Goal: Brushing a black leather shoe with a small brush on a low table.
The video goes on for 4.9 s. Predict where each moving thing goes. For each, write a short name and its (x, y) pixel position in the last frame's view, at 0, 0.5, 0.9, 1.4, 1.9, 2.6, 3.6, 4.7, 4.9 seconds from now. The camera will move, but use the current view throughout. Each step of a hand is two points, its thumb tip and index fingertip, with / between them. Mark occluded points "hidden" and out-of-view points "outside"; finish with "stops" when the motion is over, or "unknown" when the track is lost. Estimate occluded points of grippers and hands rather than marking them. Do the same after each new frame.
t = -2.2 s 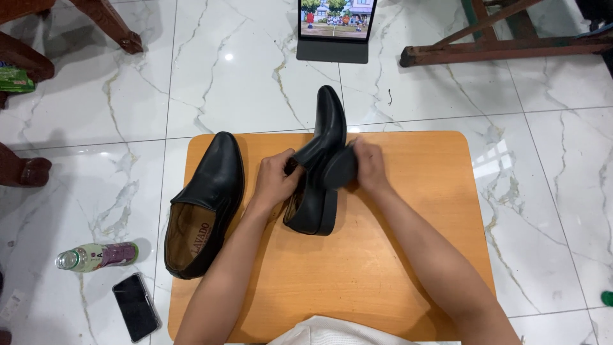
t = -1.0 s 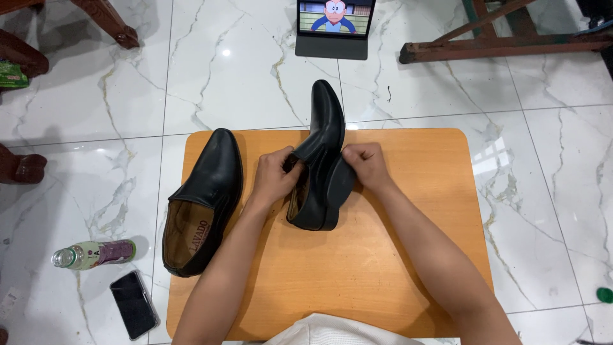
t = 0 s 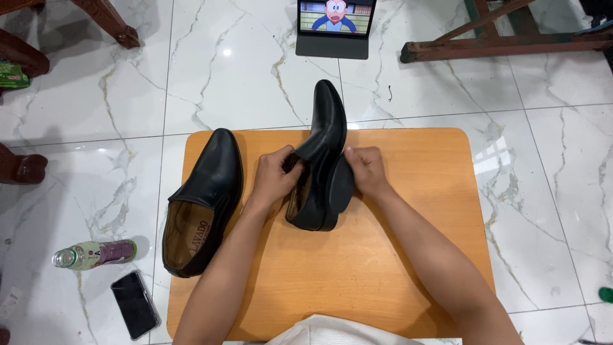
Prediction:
black leather shoe: (320, 156) (318, 155) (320, 156) (315, 157) (312, 160) (315, 164) (316, 170) (313, 162) (312, 167)
small black shoe brush: (341, 185) (337, 187) (348, 166) (332, 197) (294, 228) (300, 209) (305, 195) (292, 198) (302, 186)
left hand: (298, 162)/(294, 168) (298, 163)/(295, 149) (298, 161)/(297, 148) (296, 162)/(294, 152) (294, 163)/(299, 148) (294, 171)/(307, 159) (295, 169)/(304, 160) stops
right hand: (346, 142)/(355, 174) (344, 143)/(350, 176) (365, 127)/(357, 155) (340, 168)/(334, 158) (283, 247)/(270, 221) (280, 244)/(274, 208) (281, 230)/(277, 189) (274, 226)/(273, 189) (279, 217)/(277, 181)

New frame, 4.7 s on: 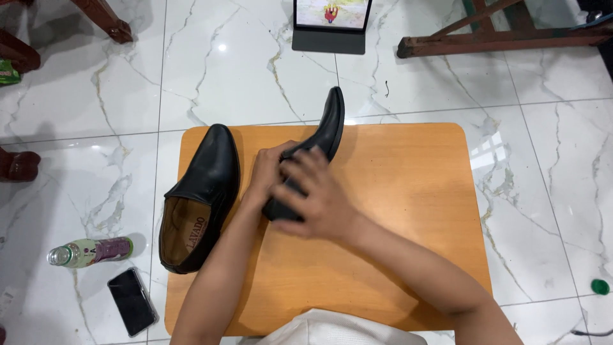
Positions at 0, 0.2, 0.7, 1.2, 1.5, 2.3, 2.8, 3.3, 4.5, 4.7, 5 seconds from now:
small black shoe brush: (290, 195) (299, 183) (294, 193) (310, 165) (286, 203) (293, 185) (290, 192) (290, 192) (311, 160) (282, 196) (316, 153)
left hand: (298, 168)/(303, 155) (294, 168)/(300, 156) (291, 168)/(300, 156) (288, 167)/(299, 156) (294, 164)/(301, 153) (291, 162)/(298, 156) (290, 163)/(301, 155) (295, 160)/(302, 163) (285, 167)/(297, 158) (289, 166)/(302, 152) (292, 168)/(303, 157)
right hand: (271, 223)/(271, 185) (277, 214)/(275, 178) (279, 227)/(269, 191) (285, 190)/(288, 154) (267, 232)/(262, 193) (272, 209)/(273, 166) (272, 217)/(269, 171) (270, 220)/(266, 177) (285, 186)/(293, 136) (264, 221)/(264, 178) (285, 179)/(302, 132)

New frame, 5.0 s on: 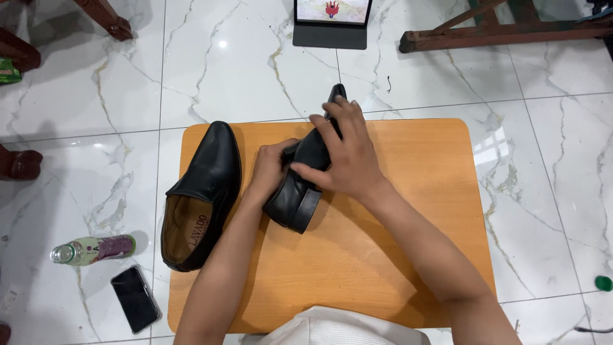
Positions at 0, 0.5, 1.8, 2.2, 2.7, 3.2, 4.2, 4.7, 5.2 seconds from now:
small black shoe brush: (316, 148) (304, 166) (303, 170) (323, 139) (306, 169) (283, 200) (300, 179) (295, 189) (291, 204)
left hand: (294, 163)/(304, 152) (294, 165)/(305, 153) (295, 162)/(301, 156) (294, 159)/(300, 156) (286, 162)/(295, 162) (302, 162)/(300, 158) (293, 164)/(302, 157) (297, 159)/(305, 155) (295, 163)/(306, 153)
right hand: (285, 174)/(302, 126) (281, 185)/(293, 148) (285, 192)/(289, 154) (300, 163)/(304, 122) (291, 201)/(278, 165) (273, 237)/(263, 198) (280, 209)/(286, 162) (282, 218)/(286, 157) (285, 231)/(281, 173)

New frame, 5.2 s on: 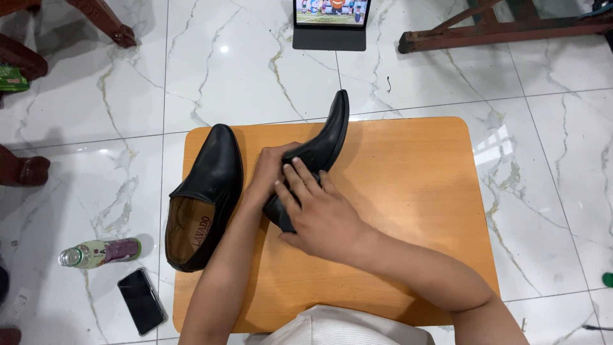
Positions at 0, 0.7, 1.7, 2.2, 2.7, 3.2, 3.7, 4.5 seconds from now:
small black shoe brush: (291, 207) (290, 218) (301, 195) (306, 181) (307, 173) (301, 191) (320, 144) (303, 175)
left hand: (295, 166)/(306, 156) (294, 166)/(305, 155) (294, 162)/(302, 155) (292, 163)/(300, 157) (289, 163)/(298, 157) (287, 161)/(297, 158) (298, 164)/(300, 158) (298, 165)/(297, 166)
right hand: (285, 234)/(281, 176) (286, 248)/(273, 198) (292, 223)/(287, 170) (297, 212)/(289, 161) (291, 201)/(292, 151) (288, 212)/(280, 158) (296, 177)/(308, 125) (287, 198)/(285, 161)

